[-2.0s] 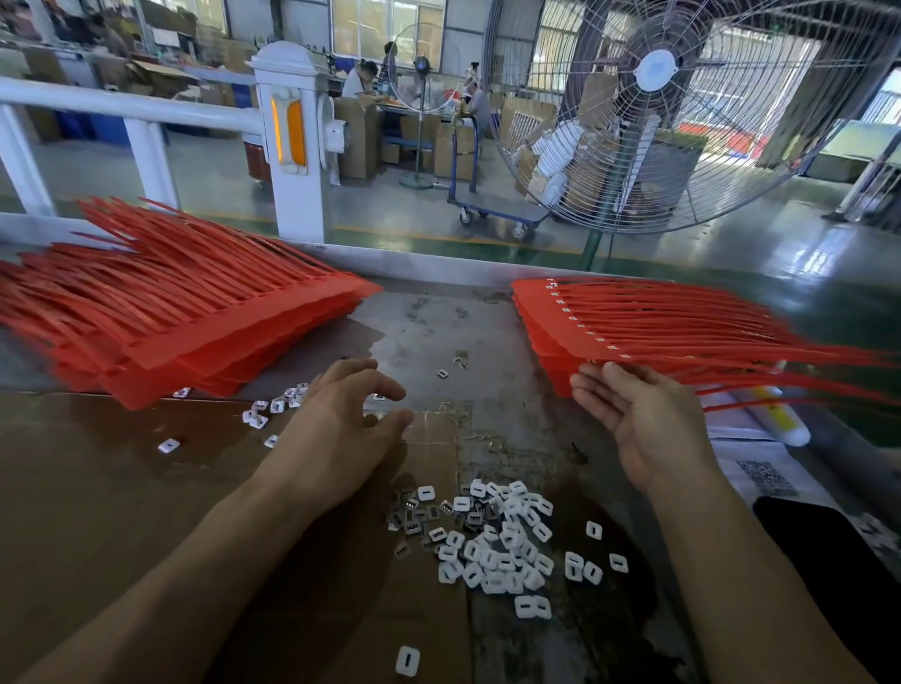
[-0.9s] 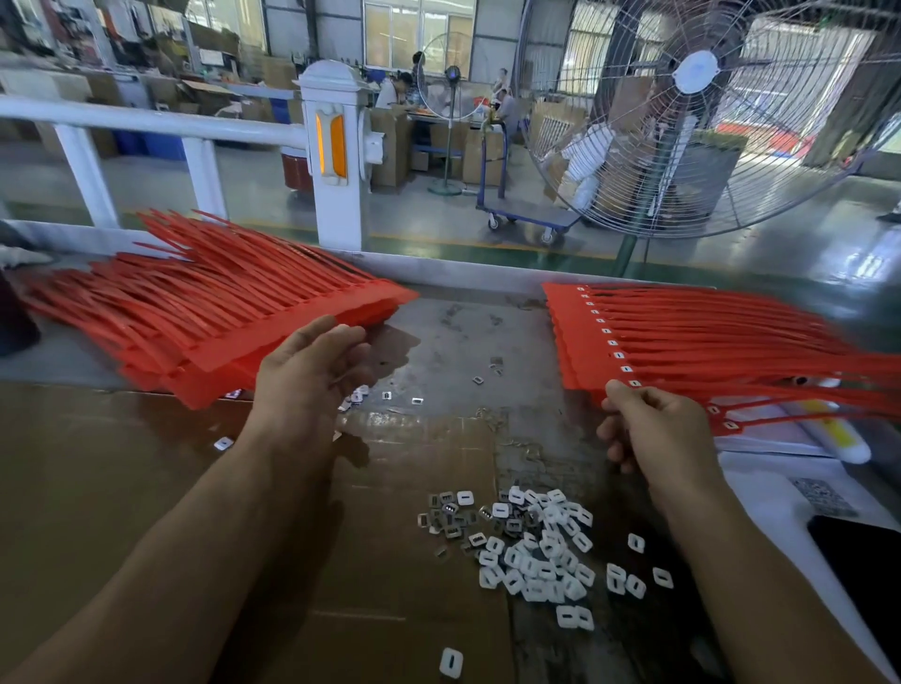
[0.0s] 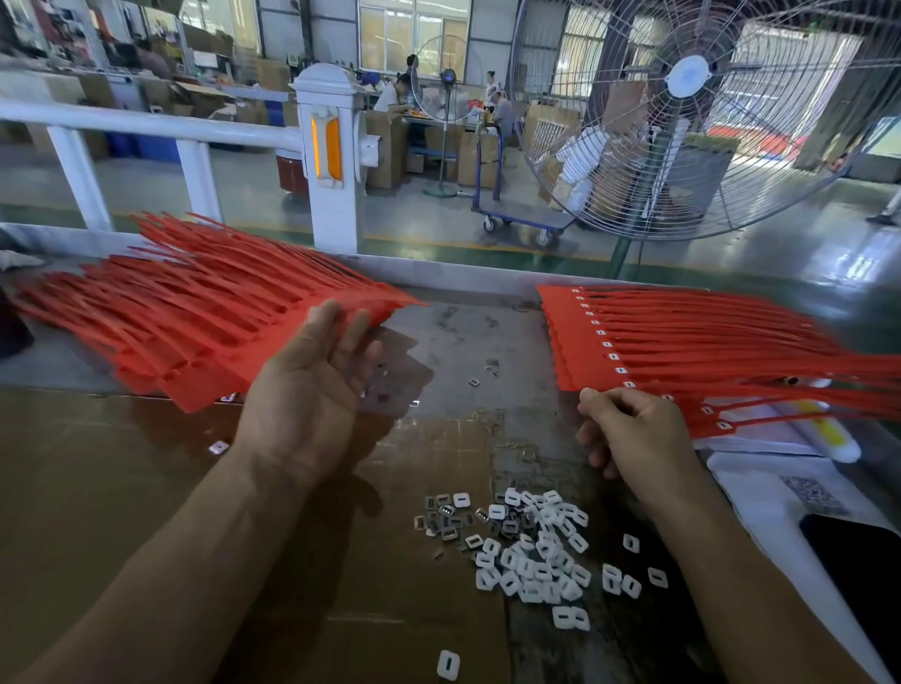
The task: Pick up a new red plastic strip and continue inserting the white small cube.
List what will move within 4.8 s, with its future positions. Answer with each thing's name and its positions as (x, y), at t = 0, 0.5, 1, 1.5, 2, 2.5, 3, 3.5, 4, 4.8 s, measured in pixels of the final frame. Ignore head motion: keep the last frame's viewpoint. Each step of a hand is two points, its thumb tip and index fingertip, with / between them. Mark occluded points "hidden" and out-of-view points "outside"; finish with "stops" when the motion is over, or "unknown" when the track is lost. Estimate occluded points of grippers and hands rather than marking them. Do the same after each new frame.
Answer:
red plastic seal strip: (286, 292) (428, 293) (474, 305) (492, 393) (496, 401) (492, 418) (493, 420) (490, 415) (495, 414) (493, 399)
small metal locking insert: hidden hidden hidden hidden hidden hidden hidden hidden (434, 513) (452, 433)
left hand: (328, 311)/(345, 304) (447, 344)/(488, 317) (461, 369)/(506, 358) (448, 396)/(465, 415) (409, 416)/(402, 385) (399, 424)/(383, 370) (402, 429)/(386, 382) (411, 435)/(392, 386) (412, 431)/(396, 387) (430, 407)/(432, 387)
right hand: (585, 393)/(578, 415) (577, 353)/(511, 394) (571, 383)/(561, 368) (573, 405)/(579, 376) (587, 419)/(606, 397) (593, 431)/(598, 416) (570, 415)/(573, 399) (430, 536)/(428, 507) (423, 539)/(420, 514) (459, 441)/(444, 429)

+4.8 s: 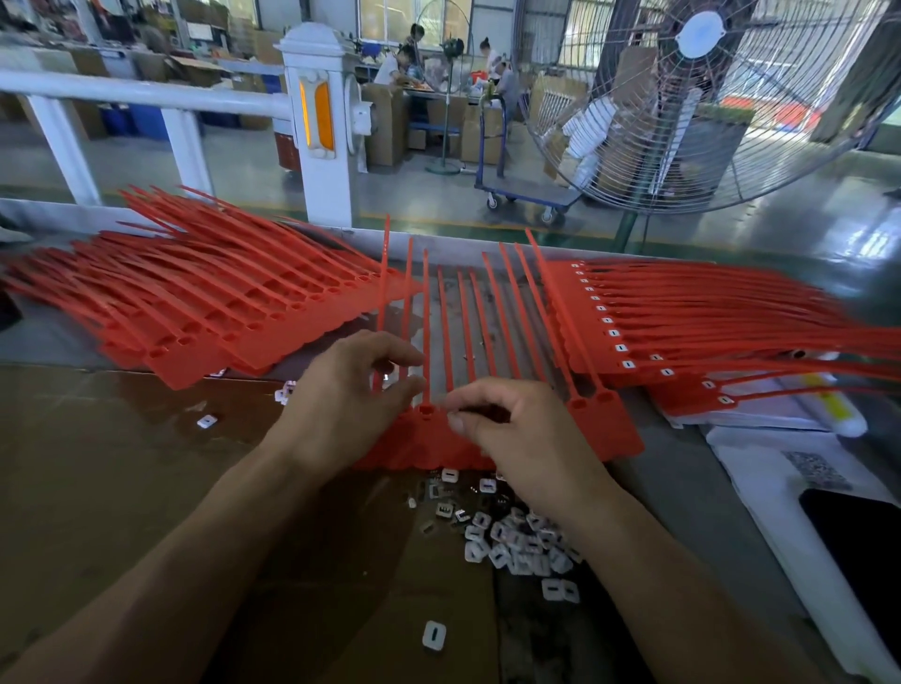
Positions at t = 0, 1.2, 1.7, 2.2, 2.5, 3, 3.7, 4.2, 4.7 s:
small metal locking insert: (442, 408) (458, 396) (380, 370) (376, 408) (379, 408) (375, 411) hidden hidden hidden
left hand: (420, 381)/(422, 361) (453, 407)/(454, 391) (376, 373)/(379, 370) (368, 413)/(378, 404) (368, 413)/(379, 403) (363, 399)/(378, 400) (375, 398)/(373, 384) (375, 396)/(372, 382) (381, 390)/(374, 383)
right hand: (449, 415)/(433, 403) (464, 389)/(453, 397) (466, 386)/(452, 392) (465, 390)/(452, 396) (444, 410)/(436, 414) (419, 459)/(413, 452) (421, 496)/(418, 483) (404, 485)/(403, 476) (386, 494)/(394, 487)

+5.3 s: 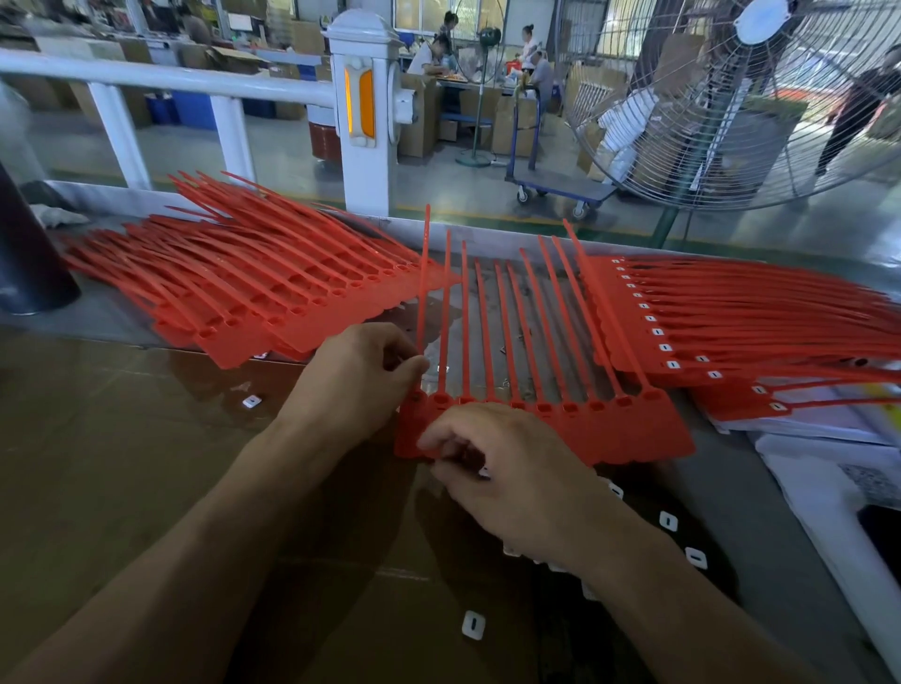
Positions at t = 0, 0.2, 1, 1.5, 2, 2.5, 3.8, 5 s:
red plastic seal strip: (527, 382) (515, 348) (515, 348) (515, 348) (515, 348) (493, 346) (499, 357) (516, 389)
small metal locking insert: hidden (464, 408) (494, 379) (487, 373) (450, 389) (441, 397) (437, 409) (441, 409)
left hand: (424, 357)/(420, 364) (443, 359)/(444, 362) (489, 392)/(490, 378) (481, 377)/(483, 373) (424, 357)/(418, 346) (417, 386)/(424, 364) (419, 394)/(431, 378) (421, 393)/(433, 382)
right hand: (431, 467)/(416, 443) (463, 413)/(450, 398) (495, 382)/(495, 359) (492, 380)/(488, 370) (452, 383)/(446, 378) (444, 392)/(440, 385) (456, 400)/(433, 394) (467, 500)/(463, 488)

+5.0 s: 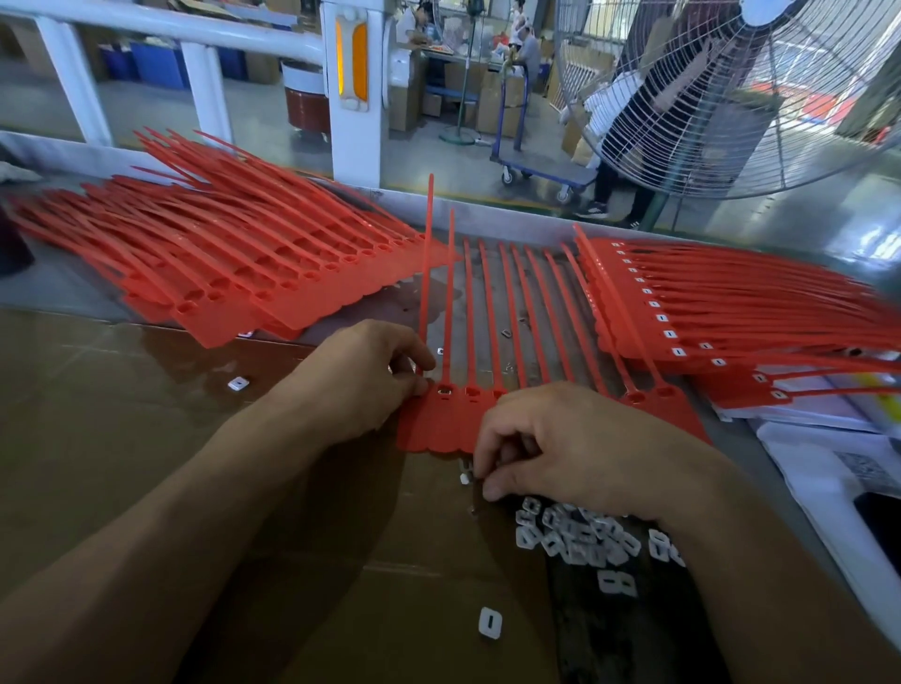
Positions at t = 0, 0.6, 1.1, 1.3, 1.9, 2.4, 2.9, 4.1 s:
red plastic seal strip: (534, 372) (531, 362) (528, 342) (527, 333) (527, 327) (526, 322) (525, 326) (524, 339)
small metal locking insert: hidden hidden (469, 386) (480, 368) (490, 361) (487, 360) (482, 365) (474, 389)
right hand: (478, 488)/(475, 476) (469, 443)/(474, 441) (471, 390)/(457, 373) (485, 366)/(474, 369) (491, 363)/(482, 351) (488, 362)/(485, 348) (482, 370)/(475, 350) (477, 380)/(464, 367)

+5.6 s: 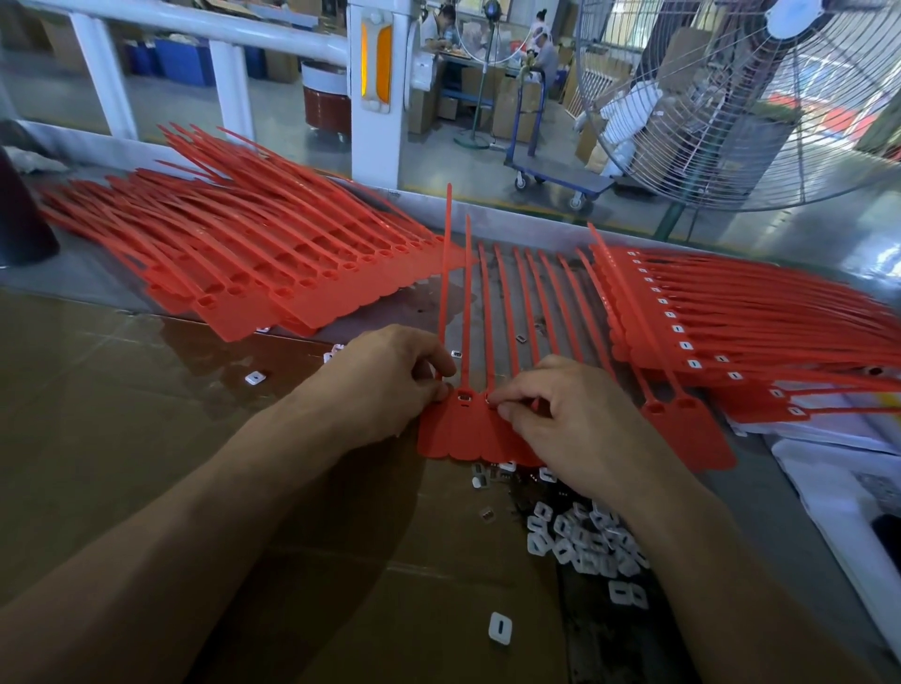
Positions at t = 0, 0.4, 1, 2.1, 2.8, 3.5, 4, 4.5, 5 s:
red plastic seal strip: (545, 351) (535, 374) (535, 385) (546, 351) (546, 354) (547, 353) (548, 354) (550, 359) (555, 371)
small metal locking insert: (521, 338) (521, 338) (521, 336) (520, 392) (527, 401) (520, 400) (520, 400) (520, 401) hidden
right hand: (500, 396)/(483, 389) (544, 355)/(530, 356) (535, 329)/(533, 351) (518, 389)/(515, 396) (529, 386)/(528, 396) (520, 385)/(519, 396) (520, 387)/(519, 391) (542, 398)/(510, 392) (491, 467)/(487, 461)

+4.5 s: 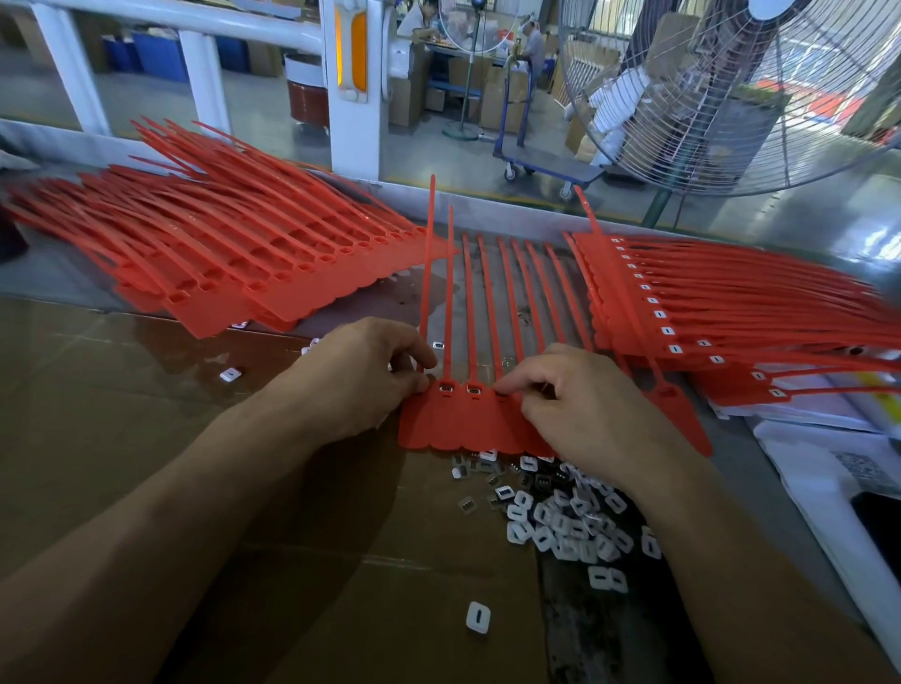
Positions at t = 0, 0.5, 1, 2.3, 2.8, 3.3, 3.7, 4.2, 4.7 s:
red plastic seal strip: (528, 347) (534, 360) (536, 367) (532, 348) (536, 364) (536, 365) (534, 354) (537, 367) (527, 320)
right hand: (521, 387)/(489, 382) (468, 457)/(464, 451) (451, 472)/(451, 466) (483, 433)/(487, 425) (456, 469)/(458, 460) (458, 473)/(464, 460) (464, 437)/(476, 432) (453, 464)/(454, 461) (508, 360)/(503, 349)

